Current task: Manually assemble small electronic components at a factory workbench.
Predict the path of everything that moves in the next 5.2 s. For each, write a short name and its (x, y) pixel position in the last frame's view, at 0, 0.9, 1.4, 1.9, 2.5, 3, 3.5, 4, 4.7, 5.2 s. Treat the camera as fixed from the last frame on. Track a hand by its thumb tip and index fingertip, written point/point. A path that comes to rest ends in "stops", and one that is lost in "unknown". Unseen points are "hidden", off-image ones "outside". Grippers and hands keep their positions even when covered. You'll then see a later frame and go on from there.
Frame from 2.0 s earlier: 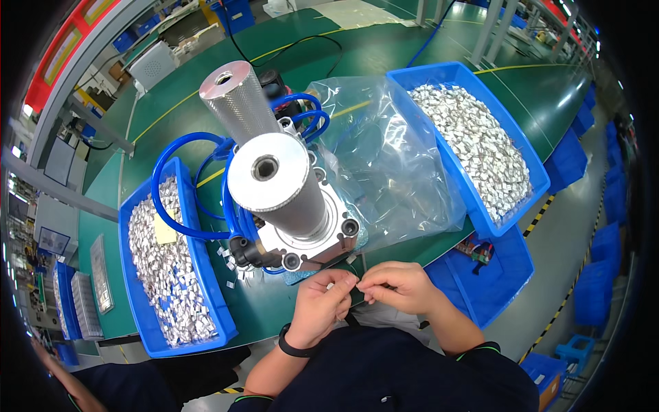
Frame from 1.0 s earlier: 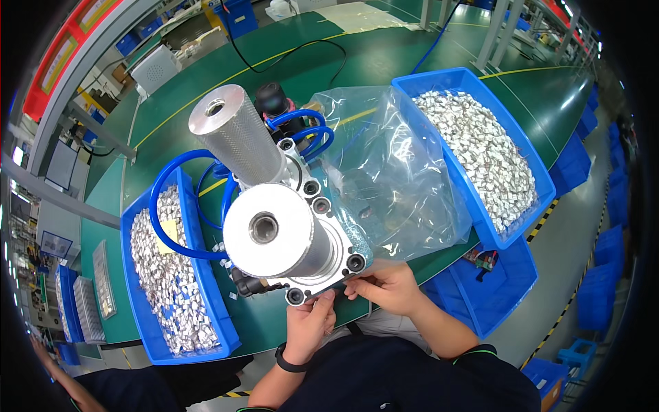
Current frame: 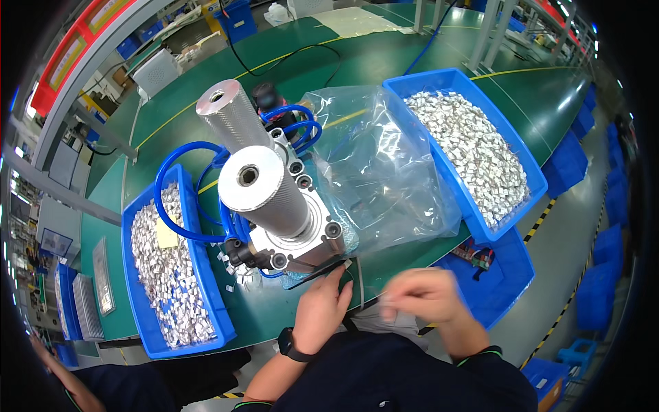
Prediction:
small white component with leads: hidden hidden hidden hidden hidden (354, 296) (346, 285) (341, 273) (338, 273) hidden
left hand: (351, 287)/(345, 268) (333, 288)/(333, 272) (325, 290)/(323, 287) (321, 287)/(319, 284) (319, 286)/(317, 284) (344, 299)/(355, 292) (334, 280)/(343, 278) (320, 280)/(330, 279) (318, 281)/(327, 280) (317, 287)/(334, 287)
right hand: (404, 298)/(396, 290) (363, 291)/(363, 283) (384, 301)/(387, 288) (344, 281)/(343, 273) (344, 277)/(341, 268) (362, 304)/(360, 298) (355, 293)/(350, 286) (351, 280)/(344, 274) (348, 277)/(342, 271) (454, 259)/(455, 248)

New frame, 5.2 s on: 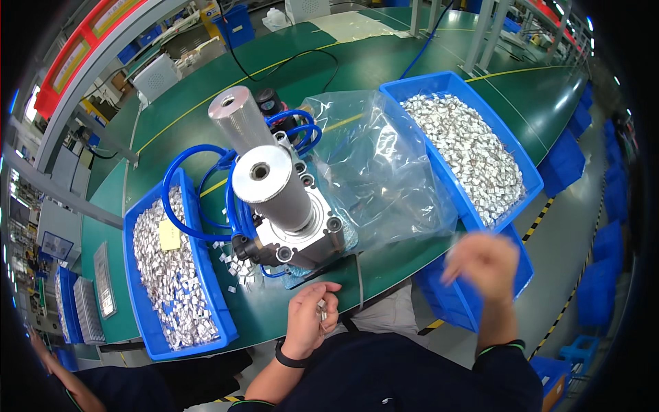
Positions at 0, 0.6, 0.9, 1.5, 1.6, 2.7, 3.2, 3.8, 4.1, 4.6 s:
small white component with leads: hidden hidden (340, 287) (347, 283) (346, 282) (341, 269) (350, 285) hidden hidden hidden
left hand: (320, 284)/(336, 285) (322, 273)/(346, 274) (316, 275)/(340, 275) (335, 278)/(342, 279) (334, 277)/(342, 279) unknown
right hand: (453, 255)/(453, 244) (340, 303)/(336, 293) (350, 289)/(347, 280) (352, 291)/(350, 282) (352, 290)/(350, 283) (348, 272)/(345, 264) (360, 291)/(356, 284) (338, 308)/(331, 296) (344, 304)/(342, 297) (350, 289)/(351, 284)

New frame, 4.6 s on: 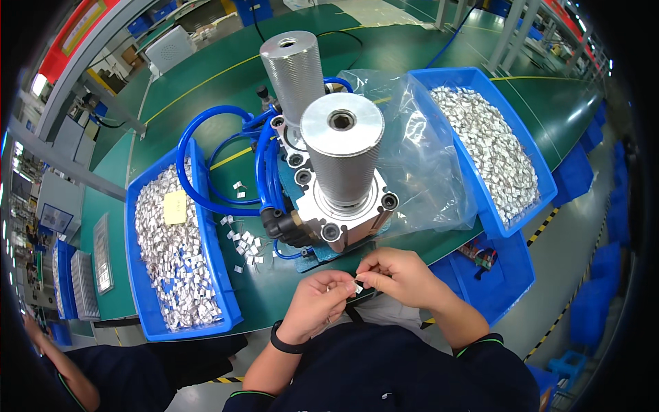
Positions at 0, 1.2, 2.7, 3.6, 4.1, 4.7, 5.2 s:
small white component with leads: (358, 287) (360, 284) (356, 259) hidden hidden hidden hidden
small white component with leads: hidden hidden (345, 281) (366, 284) (346, 287) (347, 296) hidden
left hand: (350, 284)/(354, 284) (350, 276)/(358, 276) (337, 276)/(337, 275) (354, 280)/(354, 282) (341, 274)/(341, 274) (344, 284)/(343, 276) (460, 247)/(458, 245)
right hand: (364, 278)/(365, 273) (369, 290)/(364, 284) (367, 262)/(360, 257) (414, 267)/(414, 254) (488, 120)/(488, 118) (485, 116)/(486, 117) (503, 155)/(498, 162)

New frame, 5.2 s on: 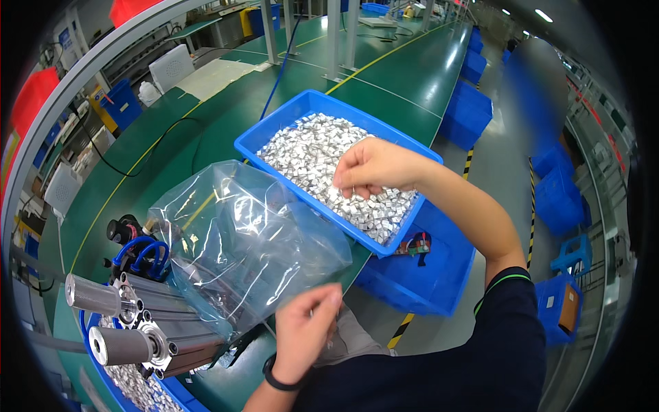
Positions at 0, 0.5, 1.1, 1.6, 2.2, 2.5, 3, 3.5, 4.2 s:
small white component with leads: hidden hidden hidden hidden hidden (301, 367) (289, 377) (268, 350) (261, 342)
left hand: (335, 298)/(338, 292) (356, 279)/(354, 277) (383, 304)/(381, 299) (379, 305)/(380, 299) (324, 347)/(326, 345) (289, 360)/(298, 363) (264, 367)/(273, 372) (254, 360)/(259, 360) (256, 358)/(260, 358)
right hand: (341, 183)/(343, 190) (378, 271)/(370, 271) (340, 135)/(337, 133) (346, 142)/(349, 140) (352, 361)/(347, 345) (310, 372)/(305, 363) (303, 379)/(295, 376) (279, 354)/(271, 349) (269, 345)/(262, 338)

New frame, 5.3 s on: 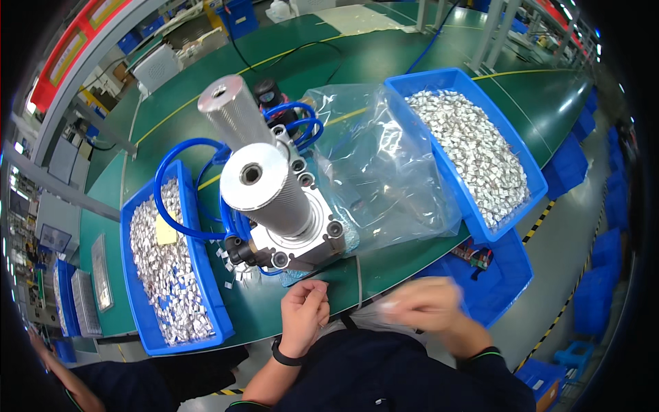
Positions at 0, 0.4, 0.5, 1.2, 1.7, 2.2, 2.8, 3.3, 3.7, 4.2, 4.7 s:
handful of small white components: hidden (327, 307) (324, 309) (327, 295) (328, 302) (322, 300) (316, 298) (305, 294) (304, 295) (304, 295) (312, 302)
small white component with leads: hidden hidden hidden (337, 290) (345, 283) (348, 294) (349, 303) (345, 278) (338, 272) (338, 271) (342, 294)
left hand: (320, 286)/(324, 285) (323, 278)/(331, 283) (321, 280)/(330, 283) (322, 281)/(339, 272) (331, 279)/(339, 276) (334, 284)/(350, 283) (333, 292)/(341, 292) (321, 282)/(329, 278) (321, 284)/(327, 281) (320, 284)/(327, 282) (331, 291)/(339, 286)
right hand: (400, 303)/(395, 298) (346, 330)/(339, 315) (340, 322)/(330, 311) (346, 286)/(339, 283) (351, 283)/(348, 274) (357, 296)/(350, 291) (357, 307)/(353, 301) (354, 285)/(348, 278) (347, 278)/(340, 271) (346, 274)/(341, 268) (352, 298)/(347, 292)

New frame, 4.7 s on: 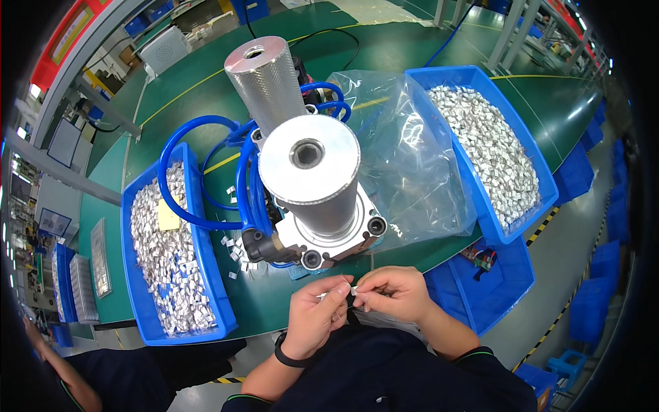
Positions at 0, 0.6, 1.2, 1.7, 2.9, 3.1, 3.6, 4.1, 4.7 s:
handful of small white components: (322, 297) (335, 303) (340, 298) (337, 303) (325, 298) (323, 297) (333, 306) (340, 304) (335, 293)
small white component with leads: hidden hidden hidden hidden hidden hidden hidden (347, 293) (350, 275)
left hand: (343, 286)/(351, 282) (331, 274)/(358, 274) (328, 266)/(361, 275) (347, 282)/(360, 276) (325, 275)/(335, 271) (321, 275)/(332, 271) (329, 291)/(346, 274) (337, 285)/(356, 266) (333, 272)/(352, 267)
right hand: (365, 295)/(359, 288) (461, 254)/(468, 231) (359, 288)/(353, 276) (366, 294)/(356, 288) unknown

